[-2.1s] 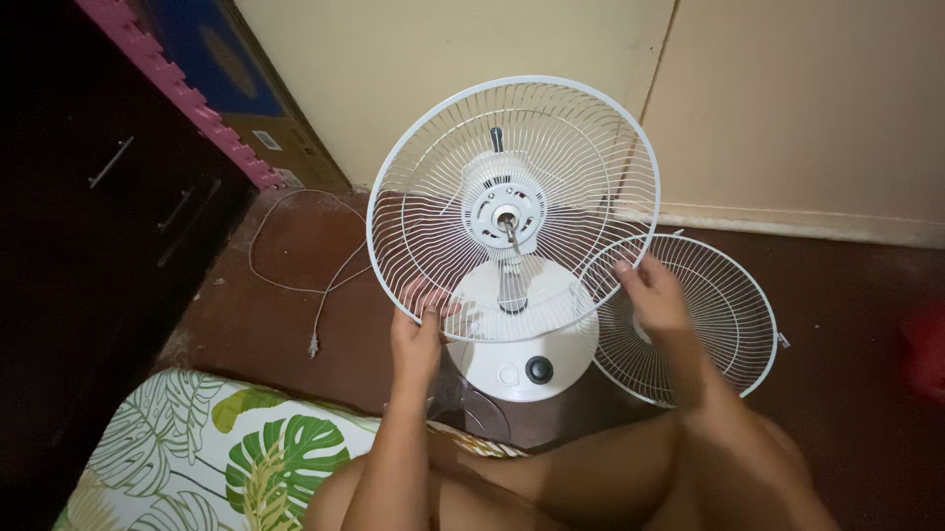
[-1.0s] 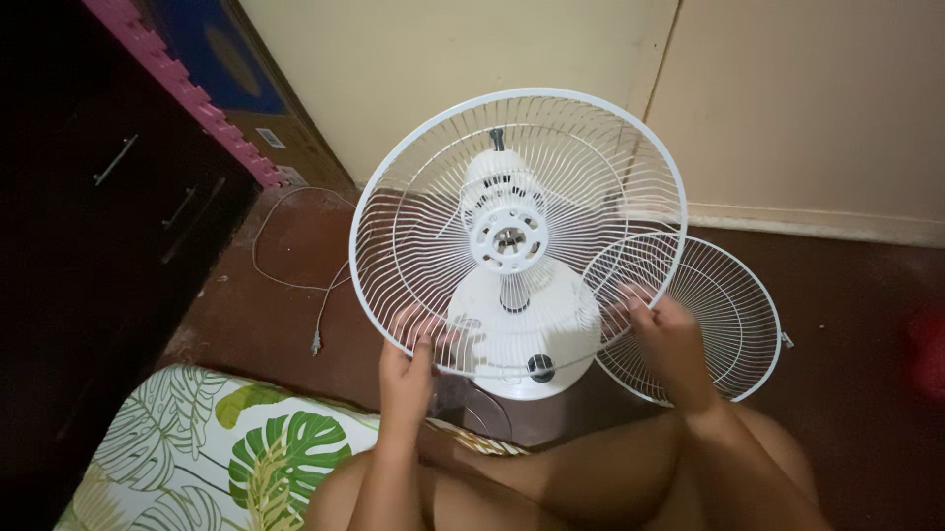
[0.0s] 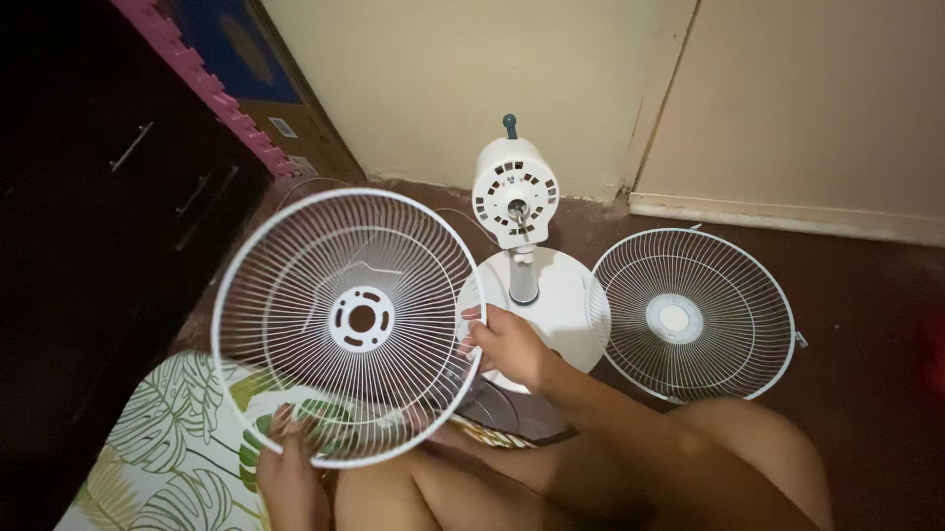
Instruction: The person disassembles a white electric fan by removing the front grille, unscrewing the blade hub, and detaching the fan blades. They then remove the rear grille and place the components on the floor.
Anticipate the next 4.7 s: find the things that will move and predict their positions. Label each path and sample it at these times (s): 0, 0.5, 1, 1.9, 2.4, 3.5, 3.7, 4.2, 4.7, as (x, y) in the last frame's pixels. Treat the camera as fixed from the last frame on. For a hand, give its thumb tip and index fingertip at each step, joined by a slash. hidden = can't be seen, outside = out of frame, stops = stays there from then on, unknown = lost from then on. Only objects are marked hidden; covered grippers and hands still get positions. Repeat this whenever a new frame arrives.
white rear fan grille with open hub: (357, 320) (403, 316) (417, 324) stops
left hand: (296, 427)/(289, 413) (370, 424)/(353, 394) (453, 426)/(452, 408) (452, 424)/(453, 413) (450, 424)/(452, 414) (368, 369)/(375, 328) (375, 368)/(378, 328) (354, 325)/(337, 309) (354, 330)/(340, 323)
right hand: (473, 323)/(461, 318) (469, 327)/(466, 333) (471, 331)/(473, 340) (480, 339)/(489, 348) (479, 337)/(490, 341) (723, 307)/(681, 271) (707, 298)/(670, 264) (531, 299)/(532, 295) (481, 321)/(492, 338)

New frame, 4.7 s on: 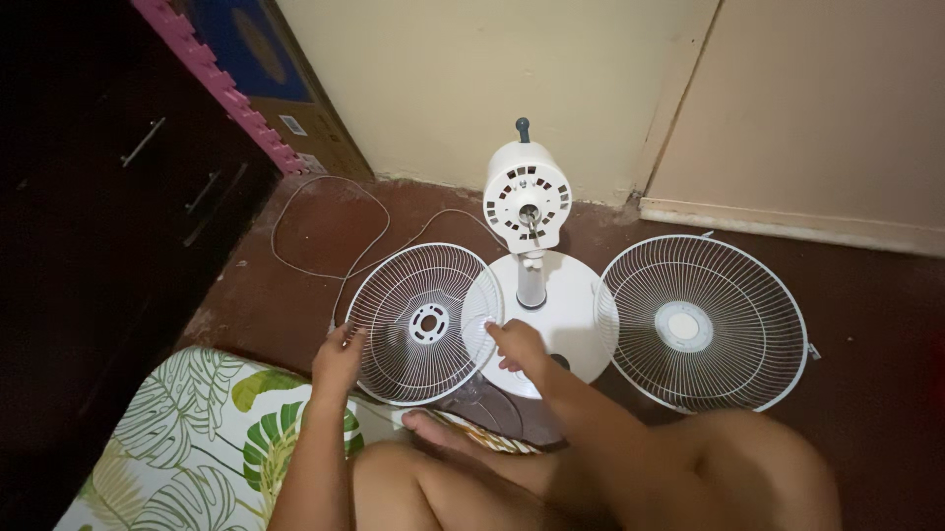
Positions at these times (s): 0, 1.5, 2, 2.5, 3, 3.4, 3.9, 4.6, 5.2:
white rear fan grille with open hub: (427, 323) (354, 269) (427, 237) (541, 220) (553, 217) (547, 205) stops
left hand: (362, 331)/(348, 324) (291, 338)/(295, 328) (319, 322)/(323, 306) (402, 301)/(407, 280) (429, 289)/(432, 272) (432, 276)/(434, 258) (437, 269)/(438, 254) (441, 265)/(447, 258) (441, 267)/(447, 260)
right hand: (489, 325)/(499, 342) (461, 313)/(471, 294) (571, 301)/(570, 287) (677, 279)/(661, 277) (671, 263)/(656, 263) (656, 248)/(645, 246) (648, 242)/(636, 241) (645, 237)/(643, 229) (531, 380)/(528, 362)

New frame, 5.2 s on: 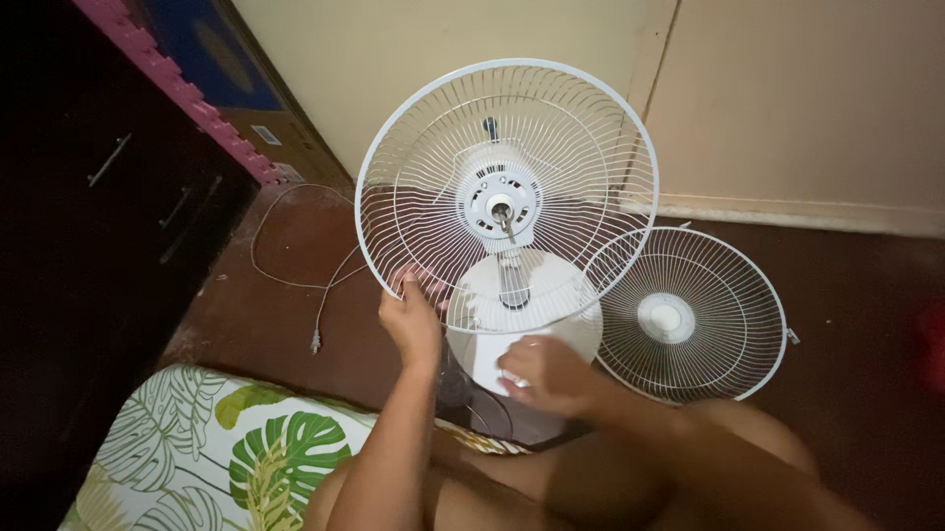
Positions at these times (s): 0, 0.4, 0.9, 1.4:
right hand: (508, 383)/(504, 365) (512, 377)/(505, 369) (508, 377)/(504, 373) (518, 377)/(503, 331)

